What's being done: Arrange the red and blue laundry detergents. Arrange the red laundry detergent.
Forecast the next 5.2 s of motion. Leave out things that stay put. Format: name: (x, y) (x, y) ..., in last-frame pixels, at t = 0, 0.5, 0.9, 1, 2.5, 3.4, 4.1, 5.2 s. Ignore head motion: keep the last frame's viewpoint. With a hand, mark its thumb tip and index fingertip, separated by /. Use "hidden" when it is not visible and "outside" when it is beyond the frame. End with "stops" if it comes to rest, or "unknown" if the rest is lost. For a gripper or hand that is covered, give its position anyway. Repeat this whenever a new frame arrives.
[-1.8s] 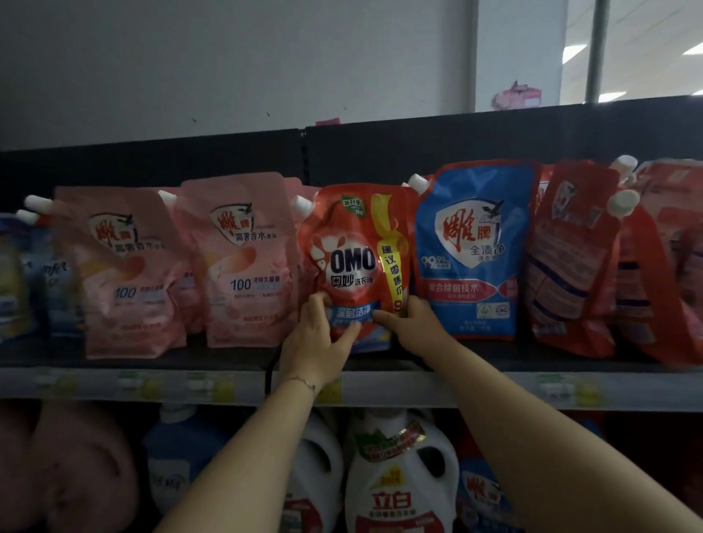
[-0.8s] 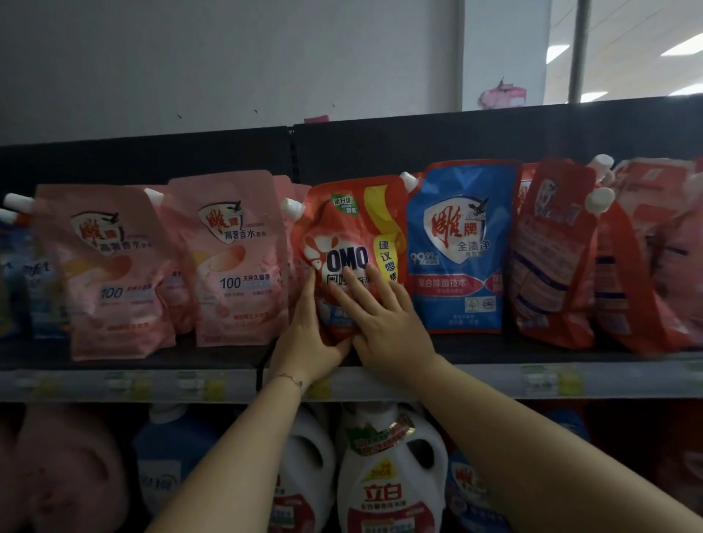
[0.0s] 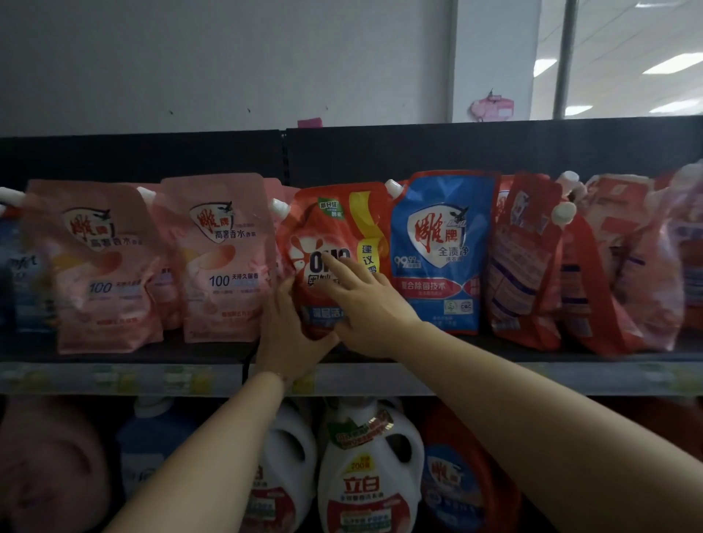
red Diao detergent pouch: (526, 260) (526, 260) (527, 259) (527, 259) (523, 260) (516, 258) (524, 259) (556, 255)
red Diao detergent pouch: (588, 280) (588, 280) (588, 280) (590, 261) (610, 260) (601, 252) outside (698, 251)
left hand: (342, 328)/(296, 274) (412, 314)/(412, 293) (529, 316)/(502, 294) (544, 313)/(507, 291) (577, 274)/(518, 265) (537, 277)/(502, 276) (532, 270)/(506, 274) (561, 264)/(550, 272)
right hand: (334, 318)/(311, 272) (430, 315)/(420, 292) (530, 312)/(544, 320) (545, 310)/(555, 316) (621, 286)/(608, 304) (541, 325)/(527, 281) (624, 312)/(617, 288) (574, 334)/(589, 254)

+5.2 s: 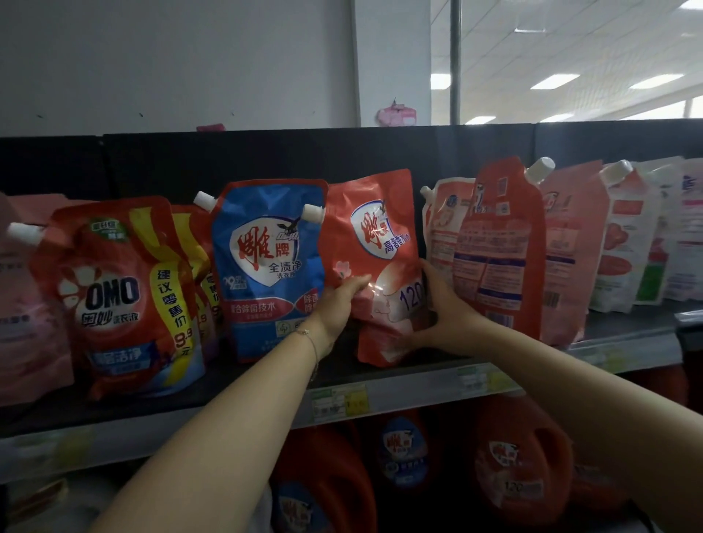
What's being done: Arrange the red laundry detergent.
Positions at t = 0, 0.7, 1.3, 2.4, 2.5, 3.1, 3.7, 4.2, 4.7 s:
red Diao detergent pouch: (373, 265) (377, 259) (378, 256) (378, 251) (379, 250) (380, 253) stops
red Diao detergent pouch: (500, 253) (500, 253) (500, 253) (500, 253) (500, 253) (500, 253) (498, 241) (498, 249) (486, 261)
left hand: (377, 274)/(379, 281) (358, 239)/(355, 250) (377, 317)/(352, 248) (372, 279)/(368, 238) (377, 280)/(372, 238) (388, 311)/(383, 246) (456, 312)/(451, 298) (514, 323)/(495, 297) (477, 298)/(479, 312)
right hand: (393, 346)/(415, 260) (360, 319)/(408, 248) (370, 317)/(432, 257) (383, 290)/(374, 233) (385, 286)/(377, 233) (399, 320)/(386, 246) (442, 282)/(445, 283) (507, 288)/(508, 295) (535, 282)/(549, 296)

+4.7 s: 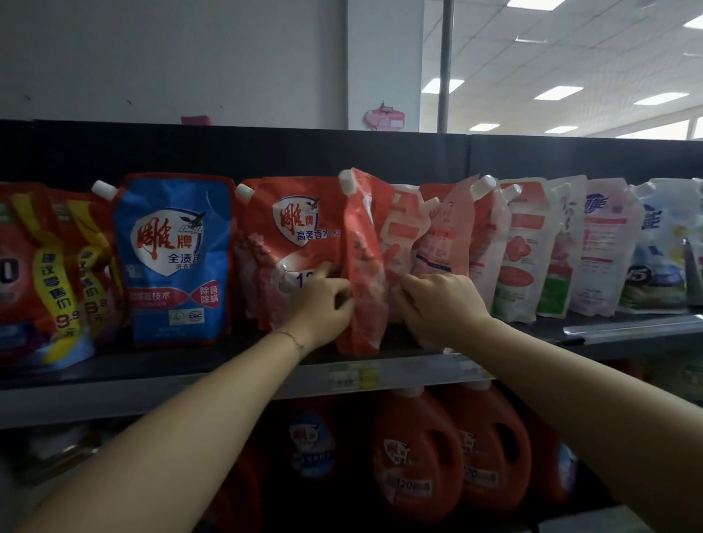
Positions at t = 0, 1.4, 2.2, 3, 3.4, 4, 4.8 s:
red Diao detergent pouch: (364, 264) (289, 257) (289, 248) (289, 253) (295, 251) stops
red Diao detergent pouch: hidden (432, 197) (432, 197) (432, 197) (432, 197) (432, 197) (458, 246)
pink Diao detergent pouch: (445, 247) (445, 247) (445, 247) (445, 247) (445, 247) (445, 265) (417, 260)
left hand: (355, 299)/(346, 312) (275, 344)/(274, 265) (278, 315)/(276, 251) (284, 315)/(290, 264) (326, 320)/(327, 295) (437, 319)/(424, 296) (424, 316)/(381, 283)
right hand: (398, 286)/(416, 301) (294, 345)/(282, 254) (297, 324)/(287, 249) (307, 322)/(291, 259) (352, 308)/(358, 297) (455, 295)/(466, 304) (453, 277)/(469, 290)

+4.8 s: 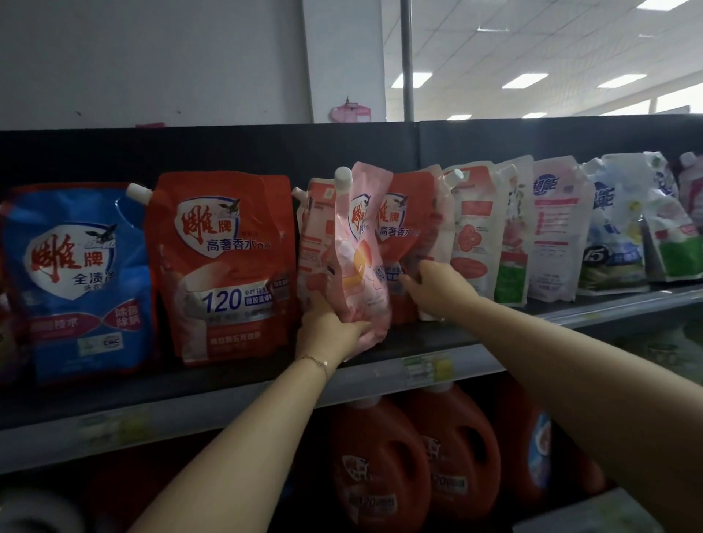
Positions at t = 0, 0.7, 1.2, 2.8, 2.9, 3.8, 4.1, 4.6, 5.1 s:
red Diao detergent pouch: (409, 240) (397, 229) (406, 213) (304, 261) (285, 264) (239, 274) (235, 275) (230, 270) (233, 269)
pink Diao detergent pouch: (358, 259) (360, 260) (360, 261) (384, 259) stops
left hand: (370, 320)/(323, 287) (383, 310)/(321, 279) (379, 309)/(318, 285) unknown
right hand: (402, 274)/(420, 287) (390, 265)/(394, 270) (395, 254)/(406, 271) (274, 268)/(304, 298) (244, 279)/(278, 304) (253, 303)/(264, 303) (257, 308)/(274, 271) (234, 349)/(246, 273) (227, 366)/(243, 271)

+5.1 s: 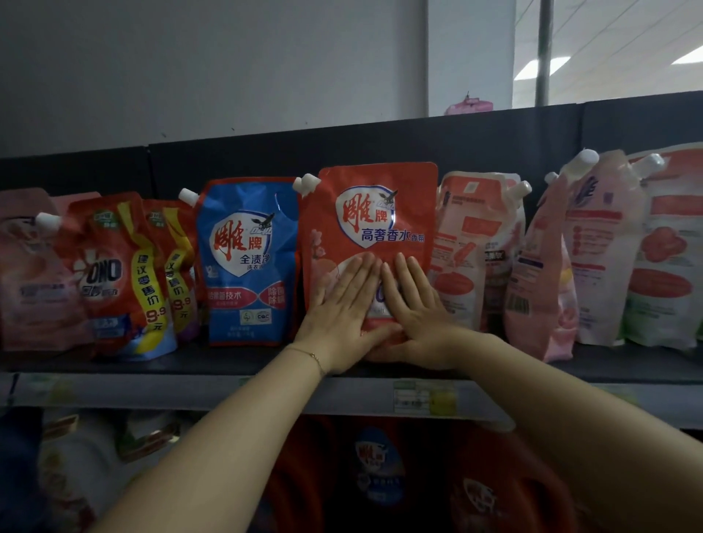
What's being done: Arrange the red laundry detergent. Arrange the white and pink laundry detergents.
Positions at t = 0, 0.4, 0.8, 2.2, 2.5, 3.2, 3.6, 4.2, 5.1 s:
left hand: (400, 321)/(376, 259) (369, 358)/(375, 260) (361, 356)/(367, 252) (319, 258)/(278, 243) (303, 259)/(308, 258) (302, 259)/(317, 261) (306, 263)/(294, 280) (376, 346)/(382, 332) (479, 328)/(445, 269)
right hand: (363, 355)/(384, 262) (369, 363)/(378, 263) (374, 353)/(374, 250) (372, 270)/(433, 216) (395, 264)/(402, 281) (391, 260)/(383, 280) (395, 254)/(383, 282) (444, 305)/(457, 301) (490, 330)/(479, 313)

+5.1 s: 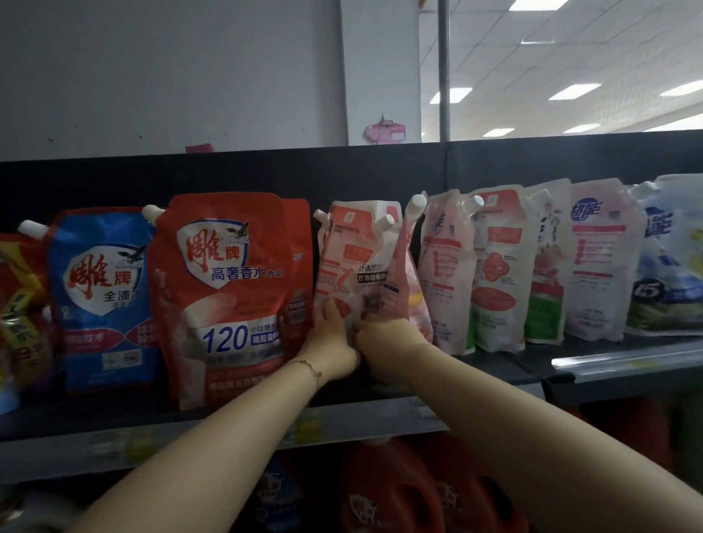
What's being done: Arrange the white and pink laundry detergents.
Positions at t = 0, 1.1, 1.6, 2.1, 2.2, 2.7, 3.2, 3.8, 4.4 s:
pink Diao detergent pouch: (404, 288) (475, 268) (501, 271) (474, 278) stops
white and pink detergent pouch: (351, 273) (354, 284) (381, 277) (379, 277) (378, 277) (374, 274) (358, 273) (359, 270) (365, 269)
left hand: (356, 349)/(327, 293) (356, 345)/(345, 308) (366, 337)/(356, 312) (364, 274)/(339, 274) (359, 257)/(340, 262) (326, 234)/(335, 247) (315, 260)/(288, 263) (365, 305)/(324, 286) (371, 316)/(336, 287)
right hand: (362, 351)/(356, 335) (439, 350)/(431, 328) (468, 343)/(462, 326) (391, 339)/(394, 331) (380, 340)/(386, 326) (377, 347)/(377, 327) (371, 338)/(372, 293) (374, 346)/(373, 291) (381, 331)/(377, 310)

